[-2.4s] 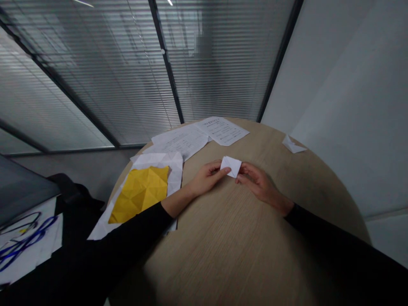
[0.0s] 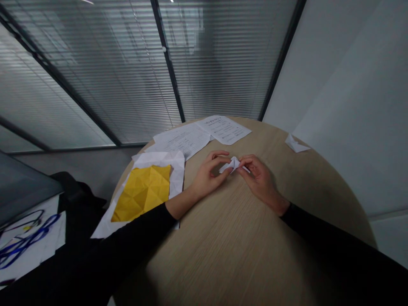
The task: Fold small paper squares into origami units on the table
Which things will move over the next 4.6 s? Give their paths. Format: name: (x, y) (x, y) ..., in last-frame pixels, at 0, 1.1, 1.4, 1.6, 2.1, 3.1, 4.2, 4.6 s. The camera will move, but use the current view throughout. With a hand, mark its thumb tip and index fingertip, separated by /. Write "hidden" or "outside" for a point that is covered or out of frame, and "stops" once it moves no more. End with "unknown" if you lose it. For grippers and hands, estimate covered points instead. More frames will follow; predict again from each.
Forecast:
left hand: (231, 169)/(232, 165) (235, 180)/(232, 158) (234, 181)/(232, 162) (227, 173)/(227, 165) (223, 169)/(226, 160) (232, 169)/(230, 166) (232, 171)/(230, 167) (229, 167)/(225, 164)
right hand: (239, 169)/(240, 168) (238, 174)/(241, 169) (236, 173)/(242, 169) (235, 172)/(239, 170) (234, 175)/(237, 164) (246, 169)/(247, 169) (239, 166)/(245, 161) (229, 183)/(230, 163)

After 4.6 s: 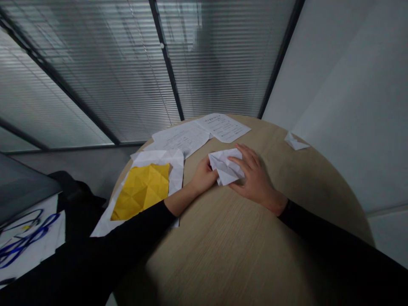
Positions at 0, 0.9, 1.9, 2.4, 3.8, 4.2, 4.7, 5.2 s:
white origami paper: (226, 166) (235, 166) (241, 164) (237, 182) (242, 171) (239, 169) (240, 169) (233, 172)
left hand: (228, 165)/(224, 162) (228, 166)/(222, 160) (231, 175)/(225, 167) (230, 164)/(229, 166) (228, 161)/(228, 159) (229, 162)/(226, 161) (237, 175)/(233, 170) (224, 160)/(220, 165)
right hand: (228, 181)/(229, 161) (244, 171)/(239, 166) (251, 165)/(248, 162) (241, 175)/(237, 173) (247, 157)/(251, 154) (237, 165)/(236, 160) (236, 167)/(239, 161) (233, 167)/(237, 166)

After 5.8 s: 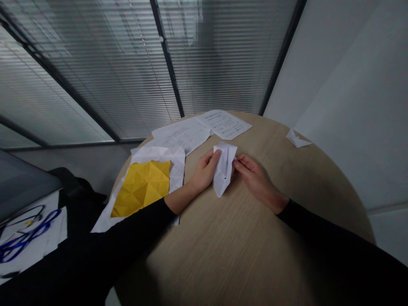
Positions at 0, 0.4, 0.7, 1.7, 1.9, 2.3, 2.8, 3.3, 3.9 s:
white origami paper: (224, 168) (226, 172) (226, 171) (228, 173) (229, 177) (230, 178) (231, 178) (232, 173) (230, 154)
left hand: (223, 150)/(221, 161) (220, 148)/(217, 166) (221, 149)/(217, 167) (228, 169)/(225, 163) (227, 156)/(226, 161) (229, 157)/(226, 167) (229, 156)/(227, 167) (224, 160)/(221, 162) unknown
right hand: (232, 162)/(232, 164) (238, 160)/(239, 163) (240, 158)/(241, 163) (234, 165)/(233, 159) (232, 167)/(230, 159) (231, 168)/(230, 157) (232, 168)/(231, 157) (241, 161)/(240, 152) (254, 152)/(257, 147)

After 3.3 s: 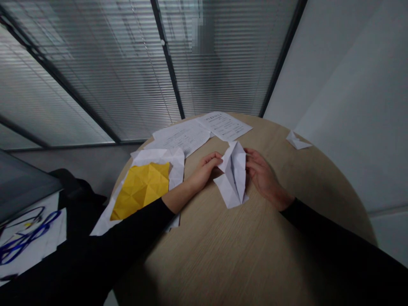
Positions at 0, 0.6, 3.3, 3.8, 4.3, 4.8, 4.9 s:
white origami paper: (233, 175) (231, 156) (245, 157) (243, 150) (197, 174) (154, 191) (150, 198)
right hand: (242, 163)/(240, 154) (255, 154)/(257, 149) unknown

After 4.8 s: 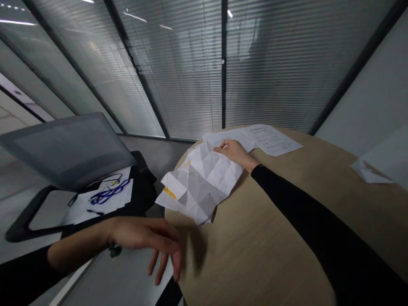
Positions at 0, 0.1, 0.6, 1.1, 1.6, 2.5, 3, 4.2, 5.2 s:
white origami paper: (203, 180) (197, 185) (193, 190) (198, 190) (201, 186) (209, 178) (222, 171) stops
white origami paper boat: (370, 173) (370, 173) (370, 173) (370, 173) (370, 173) (370, 173) (363, 169) (272, 178) (284, 175)
left hand: (185, 246)/(181, 273) (192, 227)/(192, 237) (188, 196)/(184, 174) (189, 175)/(184, 165) (192, 176)/(186, 159) (200, 204)/(210, 182) (279, 179)/(282, 167) (281, 182)/(274, 173) (282, 184)/(287, 167)
right hand: (213, 149)/(221, 152) (204, 151)/(212, 151) (205, 162)/(201, 155) (215, 190)/(210, 175) (200, 178)/(198, 165) (240, 167)/(238, 151) (355, 172)/(367, 168) (274, 188)/(273, 176) (286, 183)/(286, 172)

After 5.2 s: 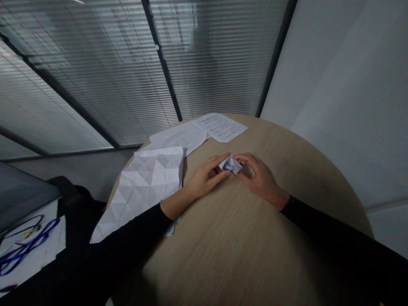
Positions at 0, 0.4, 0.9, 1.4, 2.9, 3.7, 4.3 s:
left hand: (230, 174)/(232, 155) (230, 178)/(229, 158) (232, 177)/(228, 178) (227, 166)/(223, 177) (221, 168)/(227, 155) (228, 168)/(221, 165) (222, 164)/(220, 162)
right hand: (235, 170)/(232, 161) (238, 170)/(232, 165) (232, 173)/(234, 176) (232, 176)/(229, 171) (236, 168)/(233, 165) (234, 171)/(230, 171) (231, 171)/(234, 158)

